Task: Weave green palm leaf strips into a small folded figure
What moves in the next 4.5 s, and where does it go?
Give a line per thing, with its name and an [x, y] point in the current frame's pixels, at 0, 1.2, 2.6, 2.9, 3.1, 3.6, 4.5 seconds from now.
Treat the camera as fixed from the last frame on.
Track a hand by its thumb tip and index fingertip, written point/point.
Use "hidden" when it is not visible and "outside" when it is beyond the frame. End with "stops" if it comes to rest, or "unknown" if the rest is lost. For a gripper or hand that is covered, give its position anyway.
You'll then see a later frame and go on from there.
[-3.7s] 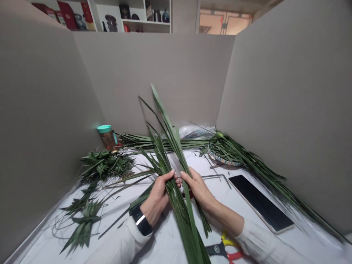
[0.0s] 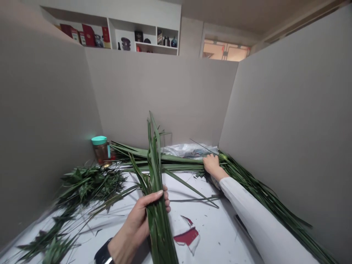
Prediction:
large bundle of green palm leaves: [157, 198] [161, 215] [148, 223] [154, 218] [160, 219] [168, 223] [165, 225]
small bunch of long palm leaf strips: hidden [170, 191] hidden outside [196, 167] [186, 191] [185, 193]
left hand: [163, 194]/[166, 190] [164, 191]/[166, 192] [146, 180]/[151, 179] [155, 184]/[160, 184] [162, 189]/[165, 188] [175, 199]/[175, 196] [174, 197]/[176, 204]
right hand: [201, 163]/[202, 158] [164, 180]/[165, 185] unknown

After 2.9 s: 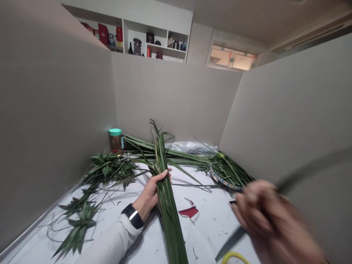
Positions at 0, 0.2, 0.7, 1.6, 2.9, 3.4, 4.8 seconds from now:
large bundle of green palm leaves: [164, 194] [169, 195] [176, 197] [173, 199] [182, 194] [180, 194] [174, 201]
small bunch of long palm leaf strips: [286, 187] [202, 154] [191, 173] [190, 175] [199, 167] [197, 164] hidden
left hand: [166, 169]/[169, 170] [171, 173]/[173, 173] [181, 181]/[182, 179] [180, 180]/[182, 185] [191, 169]/[196, 175] [186, 172]/[191, 175] [166, 162]/[168, 163]
right hand: [247, 189]/[239, 199] [193, 170]/[192, 177] [182, 180]/[184, 180] [183, 181]/[183, 182] [189, 172]/[191, 173] [189, 167]/[189, 171] unknown

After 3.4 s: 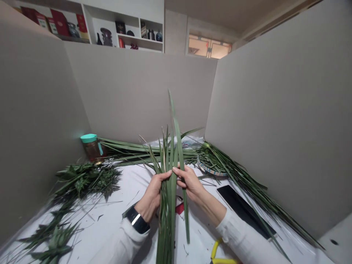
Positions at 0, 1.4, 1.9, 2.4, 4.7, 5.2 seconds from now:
large bundle of green palm leaves: [167, 194] [162, 202] [156, 199] [154, 197] [150, 199] [158, 196]
small bunch of long palm leaf strips: [181, 160] hidden hidden [264, 160] hidden [170, 167]
left hand: [171, 170]/[177, 172] [150, 164]/[153, 164] [141, 162]/[144, 162] [144, 161]/[148, 161] [142, 157]/[146, 157] [159, 161]/[162, 162]

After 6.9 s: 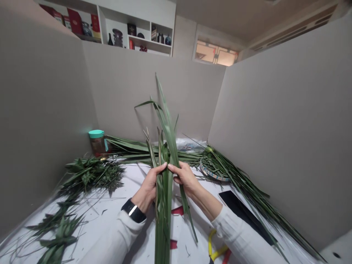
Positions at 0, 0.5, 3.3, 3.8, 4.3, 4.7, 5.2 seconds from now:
large bundle of green palm leaves: [163, 194] [161, 195] [157, 188] [160, 189] [159, 193] [160, 193] [154, 187]
small bunch of long palm leaf strips: [174, 154] [183, 148] [170, 140] [182, 139] [181, 155] [196, 154] hidden
left hand: [166, 163]/[170, 165] [161, 162]/[164, 162] [156, 153]/[160, 154] [158, 154]/[162, 155] [155, 154]/[159, 155] [153, 155]/[156, 155] [141, 152]/[145, 152]
right hand: [168, 163]/[169, 167] [176, 162]/[175, 170] [161, 157]/[162, 158] [172, 156]/[172, 159] [171, 171]/[172, 181] [186, 181]/[186, 196] unknown

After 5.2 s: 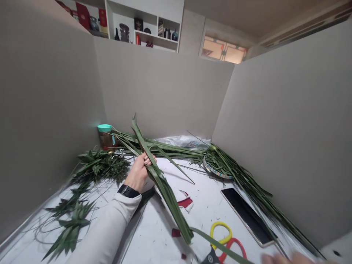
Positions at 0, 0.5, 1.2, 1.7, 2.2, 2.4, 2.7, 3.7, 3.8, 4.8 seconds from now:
large bundle of green palm leaves: [159, 180] [158, 185] [162, 183] [174, 181] [178, 184] [177, 187] [176, 187] [172, 187] stops
small bunch of long palm leaf strips: hidden hidden [175, 161] [182, 159] [187, 155] [190, 152] [199, 145] [194, 144] [193, 144] [199, 153]
left hand: [148, 147]/[152, 146] [152, 145]/[155, 146] [157, 147]/[163, 151] [168, 153]/[173, 155] [177, 162]/[179, 163] [179, 163]/[181, 164] [183, 164]/[184, 164] [179, 161]/[180, 162] [179, 161]/[181, 162] [176, 161]/[178, 162]

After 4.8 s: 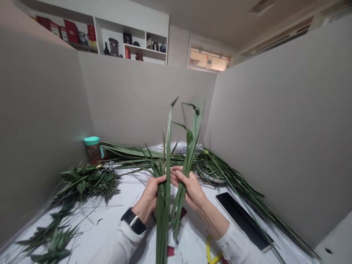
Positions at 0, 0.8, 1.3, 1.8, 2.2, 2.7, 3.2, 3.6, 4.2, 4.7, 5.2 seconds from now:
large bundle of green palm leaves: [163, 198] [154, 199] [156, 194] [161, 192] [161, 195] [165, 199] [168, 201] [153, 194] [113, 177] [129, 171] [138, 169]
small bunch of long palm leaf strips: [188, 161] [255, 190] [300, 208] hidden hidden [179, 123] [184, 125] [179, 125] [150, 122] [139, 138] [146, 145]
left hand: [167, 171]/[169, 171] [146, 168]/[149, 169] [154, 166]/[157, 166] [167, 166]/[169, 168] [172, 170]/[173, 170] [178, 172]/[180, 180] [178, 174]/[180, 175] [158, 160]/[162, 164] [91, 150]/[101, 134] [120, 151]/[134, 146] [135, 153]/[148, 155]

